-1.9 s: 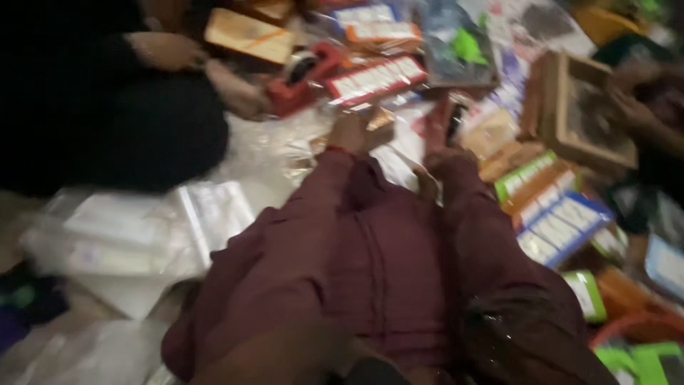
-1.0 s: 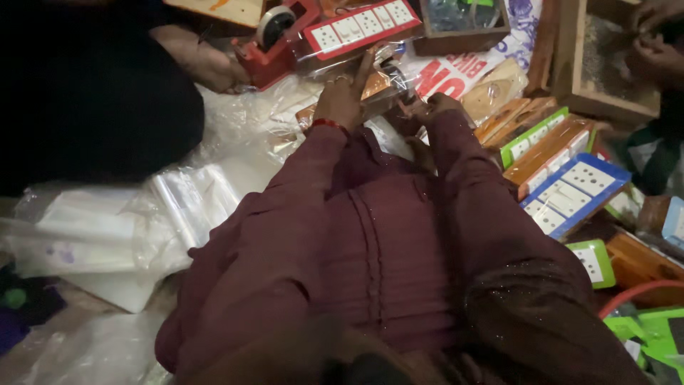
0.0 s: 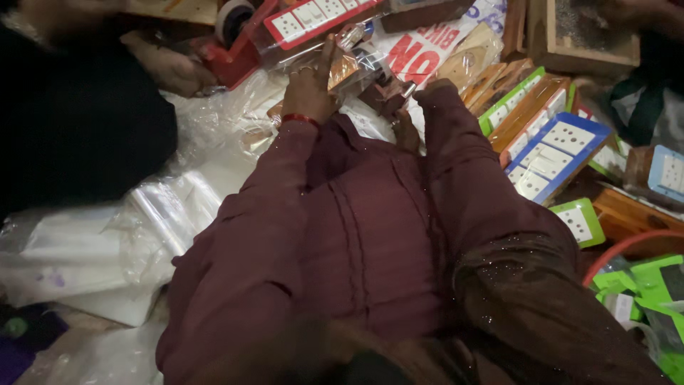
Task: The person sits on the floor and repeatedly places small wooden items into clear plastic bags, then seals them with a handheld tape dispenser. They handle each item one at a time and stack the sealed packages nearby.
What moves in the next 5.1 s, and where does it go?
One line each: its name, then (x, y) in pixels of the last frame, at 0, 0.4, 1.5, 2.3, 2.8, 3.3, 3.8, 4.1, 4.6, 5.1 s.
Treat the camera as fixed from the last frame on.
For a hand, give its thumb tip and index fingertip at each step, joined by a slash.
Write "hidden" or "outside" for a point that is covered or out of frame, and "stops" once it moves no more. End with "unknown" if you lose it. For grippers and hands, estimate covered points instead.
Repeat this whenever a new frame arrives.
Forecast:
wooden switchboard in clear plastic bag: (329, 79) (339, 74) (336, 71) (343, 59) (345, 69) (355, 67) (352, 68) (355, 68) stops
left hand: (340, 94)/(331, 27) (347, 91)/(342, 22) (344, 71)/(318, 6) (346, 60)/(331, 2) (352, 67)/(343, 16) (366, 64)/(380, 17) (337, 77)/(346, 26) (330, 86)/(331, 35) (329, 83)/(336, 33) (325, 98)/(340, 41)
right hand: (402, 99)/(416, 101) (405, 89)/(417, 93) (360, 87)/(349, 64) (369, 63)/(367, 33) (368, 83)/(360, 42) (371, 70)/(368, 45) (376, 84)/(373, 64) (376, 81)/(375, 62) (389, 115)/(386, 100) (407, 67)/(408, 49)

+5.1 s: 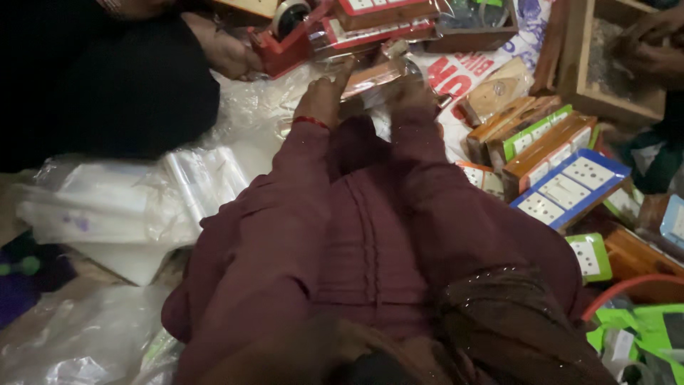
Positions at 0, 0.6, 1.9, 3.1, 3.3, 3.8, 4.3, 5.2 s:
wooden switchboard in clear plastic bag: (366, 82) (372, 85) (368, 78) (369, 73) (370, 72) (373, 62) (372, 83) (405, 86)
left hand: (332, 103)/(351, 56) (340, 109)/(343, 96) (342, 112)/(338, 104) (331, 101)/(334, 96) (328, 100)/(333, 97) (385, 82)/(367, 47) (379, 85)/(374, 57) (403, 110)/(404, 72)
right hand: (407, 87)/(410, 72) (438, 80)/(439, 85) (345, 88)/(356, 101) (432, 37)/(447, 34) (418, 32)/(420, 38) (389, 32)/(386, 32) (371, 79)/(392, 75) (413, 80)/(415, 71)

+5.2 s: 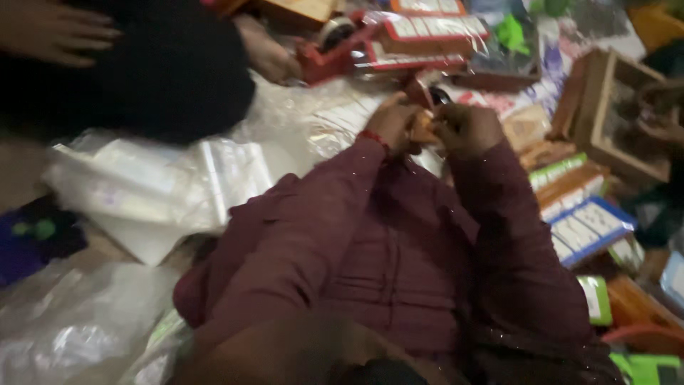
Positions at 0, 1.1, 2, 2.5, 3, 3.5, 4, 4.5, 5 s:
wooden switchboard in clear plastic bag: (423, 128) (432, 91) (420, 89) (422, 89) (428, 83) (426, 82) (418, 91) (416, 89) (430, 93)
left hand: (417, 148)/(423, 114) (422, 104)/(416, 76) (429, 102)/(425, 72) (413, 106)/(416, 43) (413, 96)/(422, 74) (423, 90)/(419, 84) (417, 93)/(414, 51) (407, 95)/(409, 62) (420, 108)/(431, 76)
right hand: (433, 126)/(435, 118) (448, 108)/(456, 91) (441, 91)/(443, 84) (414, 110)/(421, 82) (427, 115)/(450, 64) (435, 96)/(439, 84) (431, 95)/(430, 84) (419, 100)/(422, 88) (487, 114)/(489, 113)

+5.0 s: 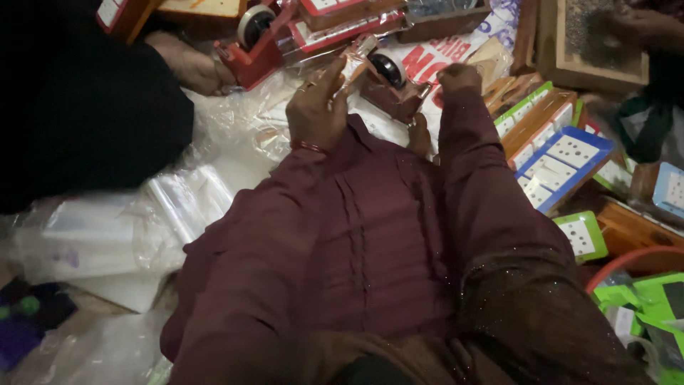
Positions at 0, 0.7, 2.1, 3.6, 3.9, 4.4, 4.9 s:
wooden switchboard in clear plastic bag: (348, 73) (352, 60) (356, 57) (344, 64) (349, 63) (361, 59) (369, 49)
left hand: (345, 91)/(341, 55) (348, 80)/(341, 46) (355, 74)/(342, 38) (347, 81)/(320, 21) (349, 79)/(329, 22) (365, 75)/(340, 23) (368, 70)/(355, 35)
right hand: (435, 70)/(438, 67) (425, 97)/(431, 90) (360, 62)/(365, 76) (424, 102)/(429, 98) (425, 100)/(432, 96) (399, 49)/(397, 42) (373, 57)/(378, 74)

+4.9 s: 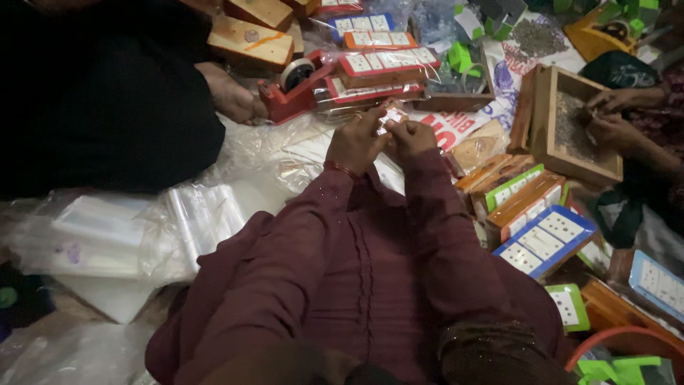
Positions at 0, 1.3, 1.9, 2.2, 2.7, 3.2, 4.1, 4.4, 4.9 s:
wooden switchboard in clear plastic bag: (391, 120) (375, 101) (377, 102) (378, 105) (382, 113) (385, 111) (381, 117) (374, 112) (372, 111)
left hand: (389, 138)/(383, 108) (387, 130)/(345, 64) (385, 130)/(362, 62) (390, 131)/(363, 66) (391, 131)/(361, 76) (394, 129)/(371, 76) (389, 133)/(367, 77) (380, 126)/(354, 77) (376, 109)/(353, 74)
right hand: (392, 126)/(394, 141) (391, 122)/(392, 96) (394, 122)/(392, 116) (393, 124)/(390, 120) (448, 100)/(446, 97) (436, 149)/(426, 136) (449, 158)/(446, 157) (424, 135)/(420, 141) (382, 123)/(386, 109)

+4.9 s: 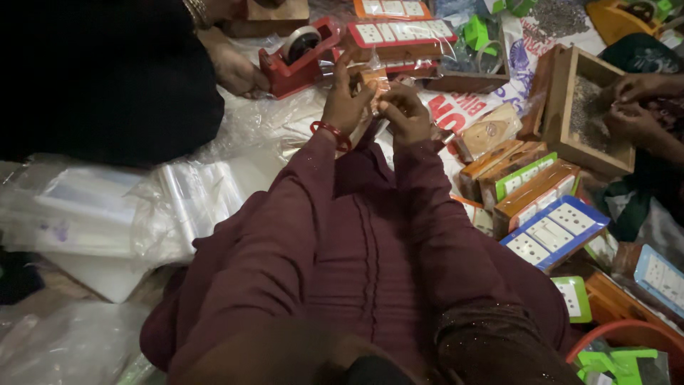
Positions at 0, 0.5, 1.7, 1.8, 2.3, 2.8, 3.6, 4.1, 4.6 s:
wooden switchboard in clear plastic bag: (373, 89) (375, 97) (382, 117) (380, 115) (378, 108) (392, 122) (397, 117) (404, 127) (376, 134)
left hand: (378, 88)/(354, 47) (377, 101)/(355, 51) (384, 91)/(382, 66) (381, 90)/(378, 66) (379, 86)/(380, 59) (402, 141)/(404, 84) (397, 138)/(411, 83) (404, 143)/(417, 96) (424, 155)/(436, 143)
right hand: (383, 103)/(388, 88) (382, 119)/(405, 82) (389, 99)/(393, 91) (387, 96)/(391, 88) (384, 103)/(385, 88) (408, 106)/(425, 90) (447, 142)/(453, 129) (446, 138)/(452, 141) (416, 112)/(419, 126)

